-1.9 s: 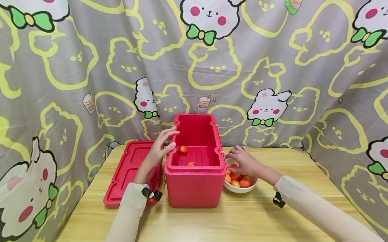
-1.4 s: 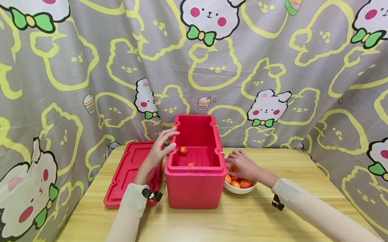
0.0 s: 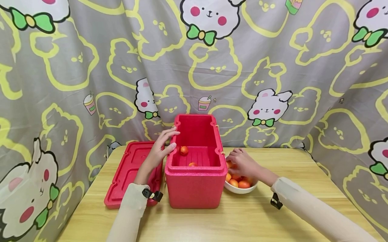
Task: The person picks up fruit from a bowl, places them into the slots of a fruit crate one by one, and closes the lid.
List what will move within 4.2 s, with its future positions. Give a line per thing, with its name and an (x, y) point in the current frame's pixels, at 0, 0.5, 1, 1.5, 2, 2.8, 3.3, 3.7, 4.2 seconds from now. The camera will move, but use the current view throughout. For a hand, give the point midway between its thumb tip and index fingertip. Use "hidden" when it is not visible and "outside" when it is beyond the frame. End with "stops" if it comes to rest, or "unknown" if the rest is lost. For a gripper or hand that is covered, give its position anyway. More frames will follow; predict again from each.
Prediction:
small orange fruit: (230, 164) (230, 158) (230, 148) (230, 135) (225, 126) (214, 123) (208, 125) (204, 130) (201, 134)
right hand: (227, 167) (231, 160) (231, 150) (230, 137) (224, 128) (215, 124) (209, 126) (204, 132) (201, 135)

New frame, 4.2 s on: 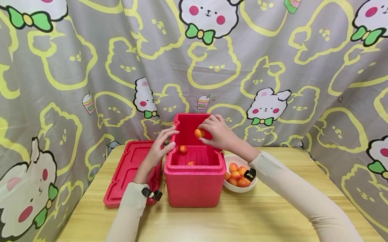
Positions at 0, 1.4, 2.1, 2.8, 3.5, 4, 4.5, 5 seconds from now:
small orange fruit: (199, 133) (195, 149) stops
small orange fruit: (227, 175) (227, 175) (227, 175) (230, 169) (230, 168) (230, 167) (228, 164) (228, 153)
right hand: (200, 135) (225, 142) (223, 167) (225, 173) (224, 172) (224, 171) (227, 166) (229, 155)

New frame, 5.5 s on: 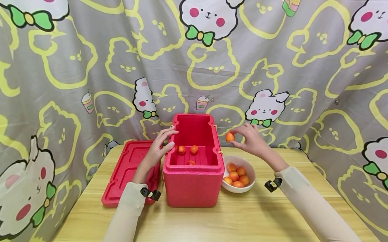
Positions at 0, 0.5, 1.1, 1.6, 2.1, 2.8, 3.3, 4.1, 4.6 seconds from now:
small orange fruit: (230, 137) (226, 128) (208, 124) (193, 131) (200, 147) stops
right hand: (231, 139) (227, 129) (209, 125) (194, 134) (193, 135) (216, 129) (230, 153) (229, 169) (226, 169)

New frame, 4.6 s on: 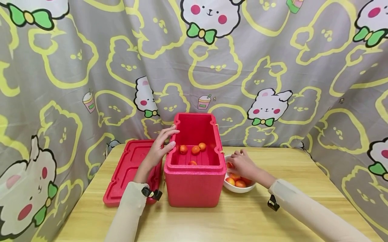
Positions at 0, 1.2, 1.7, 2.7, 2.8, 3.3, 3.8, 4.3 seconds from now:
small orange fruit: (230, 165) (231, 154) (234, 136) (216, 130) (214, 131) (203, 134) (198, 138) (204, 154)
right hand: (228, 169) (228, 156) (235, 136) (216, 131) (214, 131) (202, 137) (198, 133) (204, 131)

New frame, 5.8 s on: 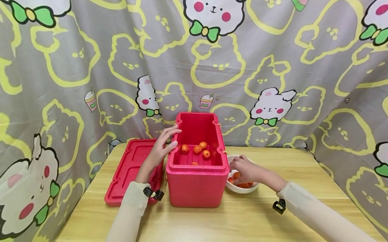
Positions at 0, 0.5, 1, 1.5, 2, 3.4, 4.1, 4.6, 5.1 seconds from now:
small orange fruit: (231, 180) (230, 176) (230, 173) (230, 171) (231, 159) (215, 131) (204, 138) (195, 157) (195, 157)
right hand: (230, 180) (229, 178) (226, 175) (227, 173) (232, 161) (217, 133) (207, 140) (206, 140) (209, 138)

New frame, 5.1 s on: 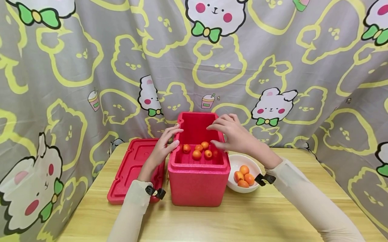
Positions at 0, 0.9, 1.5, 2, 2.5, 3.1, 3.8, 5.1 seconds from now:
small orange fruit: (239, 176) (239, 176) (239, 176) (239, 176) (234, 173) (232, 172) (232, 161) (239, 135)
right hand: (211, 138) (234, 145) (236, 168) (237, 175) (234, 175) (229, 174) (230, 163) (242, 138)

